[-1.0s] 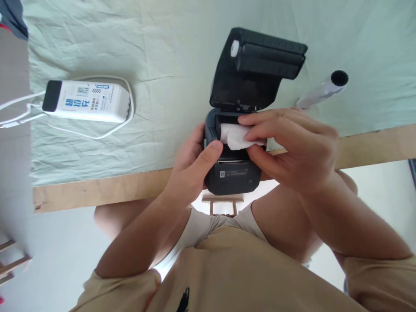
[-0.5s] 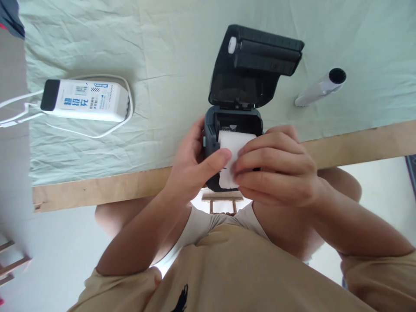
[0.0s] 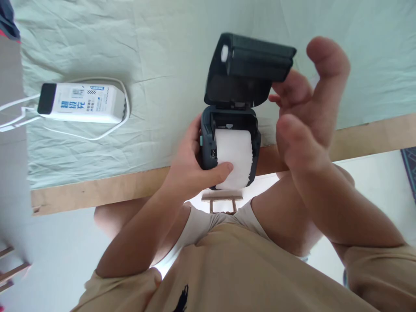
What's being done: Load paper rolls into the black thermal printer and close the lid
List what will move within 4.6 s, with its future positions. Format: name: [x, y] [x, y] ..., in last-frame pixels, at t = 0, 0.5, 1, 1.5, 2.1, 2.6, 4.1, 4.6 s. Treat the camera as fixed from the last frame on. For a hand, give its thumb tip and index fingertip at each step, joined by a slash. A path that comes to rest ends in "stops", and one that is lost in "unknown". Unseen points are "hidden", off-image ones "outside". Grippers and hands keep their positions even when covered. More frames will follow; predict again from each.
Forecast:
white paper roll with small core: [233, 149] [237, 171] [237, 168] [237, 165] [239, 138] [327, 90] [269, 103] [269, 103]
thin paper roll with wide black core: [313, 85] [313, 85] [313, 85] [313, 85] [313, 85] [313, 85] hidden [236, 136]
left hand: [235, 167]/[215, 114] [229, 149]/[218, 120] [199, 125]/[212, 135] [206, 123]/[215, 128] [225, 135]/[225, 119] [219, 131]/[222, 117] stops
right hand: [282, 124]/[303, 47] [243, 151]/[240, 107] [255, 134]/[245, 104] [252, 147]/[265, 116] [236, 143]/[234, 133] [267, 121]/[271, 107] unknown

